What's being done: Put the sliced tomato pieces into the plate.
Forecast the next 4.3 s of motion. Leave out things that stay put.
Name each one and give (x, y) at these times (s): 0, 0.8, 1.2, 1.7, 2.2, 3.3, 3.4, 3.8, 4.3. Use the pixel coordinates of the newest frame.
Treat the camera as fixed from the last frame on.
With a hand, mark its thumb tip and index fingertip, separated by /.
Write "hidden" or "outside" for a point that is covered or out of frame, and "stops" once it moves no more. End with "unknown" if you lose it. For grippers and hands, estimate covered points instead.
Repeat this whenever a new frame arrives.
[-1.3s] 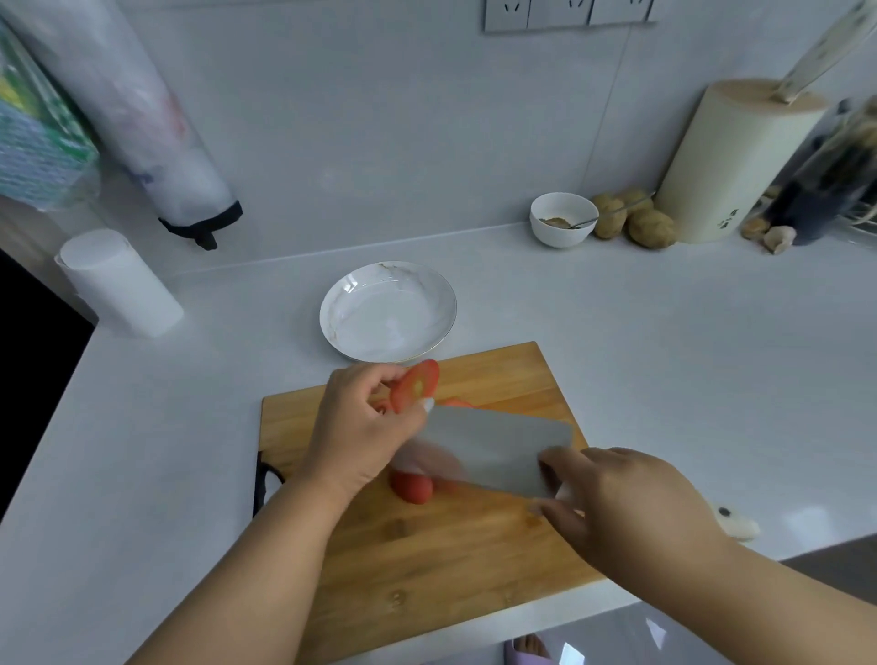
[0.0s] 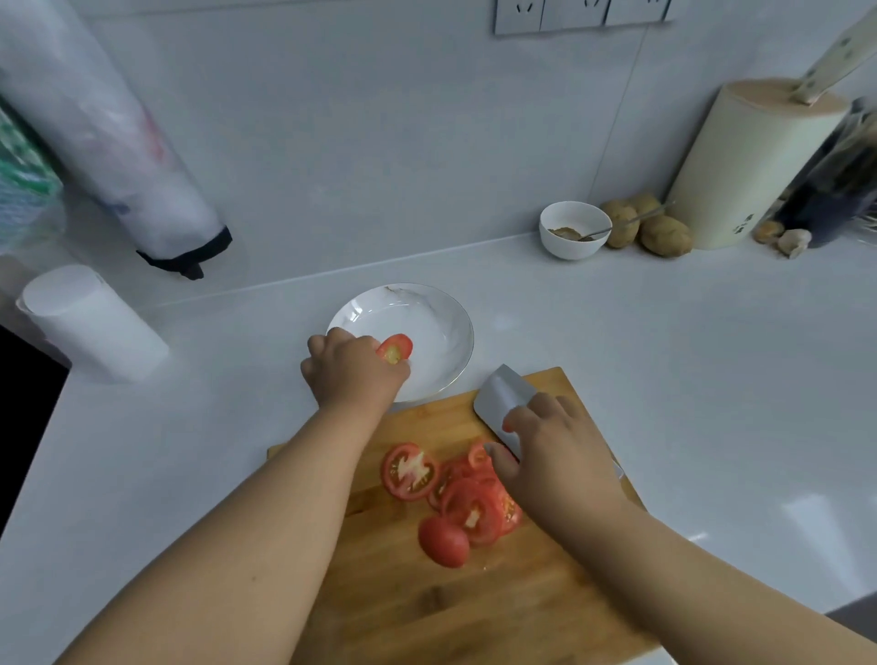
cleaver with white handle: (541, 439) (572, 496) stops
small tomato slice with stem mark: (395, 348) (392, 372) (392, 372) (392, 372) (392, 372) hidden hidden hidden hidden
tomato slice with pale core: (408, 470) (413, 469) (403, 463) (386, 344) stops
round tomato slice: (473, 510) (462, 497) (465, 488) (423, 357) (433, 360) stops
domed tomato end piece: (444, 540) (444, 540) (444, 540) (444, 540) (446, 540) (398, 374) (399, 363) (400, 371) (400, 371)
round tomato slice: (482, 458) (482, 458) (482, 458) (482, 458) (477, 475) (456, 363) (443, 330) (451, 339) (451, 339)
left hand: (400, 356)/(379, 359) (420, 498)/(409, 440) (394, 441)/(392, 441) (361, 363)/(360, 350) (441, 536)/(441, 489) (393, 377)/(398, 387) (392, 363)/(392, 365) (409, 396)/(408, 378) (454, 476)/(451, 463)
right hand: (486, 448)/(513, 443) (471, 493)/(455, 470) (465, 473)/(475, 466) (452, 344)/(445, 343) (487, 479)/(476, 461) (453, 352)/(463, 356) (439, 332)/(446, 338) (465, 375)/(462, 366) (495, 459)/(481, 444)

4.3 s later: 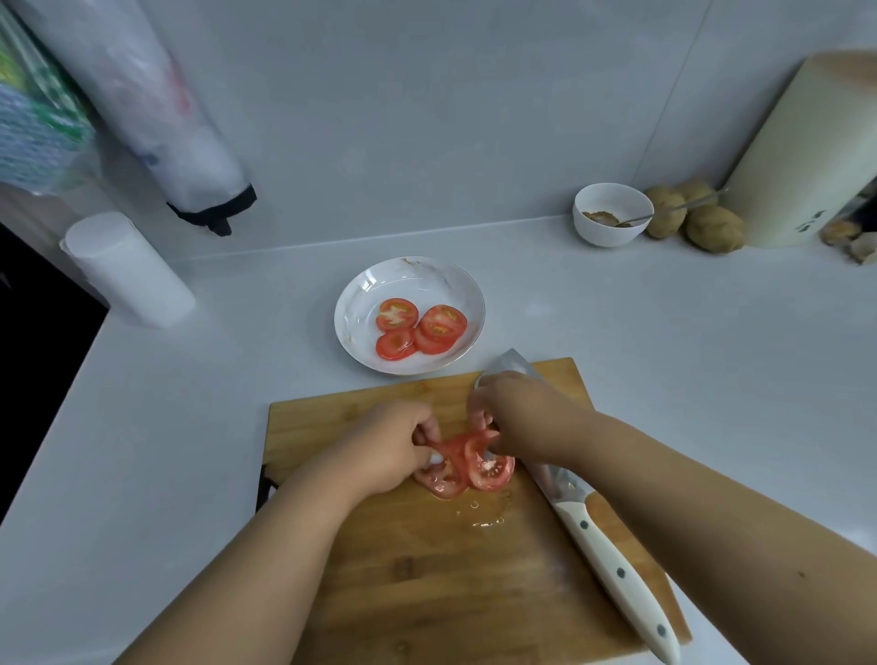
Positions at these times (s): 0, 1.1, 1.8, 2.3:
round tomato slice: (445, 466) (414, 338) stops
round tomato slice: (489, 462) (489, 462) (462, 455) (438, 321)
left hand: (442, 455)/(440, 442) (406, 365)/(414, 353) (463, 457)/(453, 440) (395, 362)/(396, 361)
right hand: (486, 443)/(474, 427) (452, 384)/(448, 370) (467, 446)/(461, 438) (436, 303)/(444, 308)

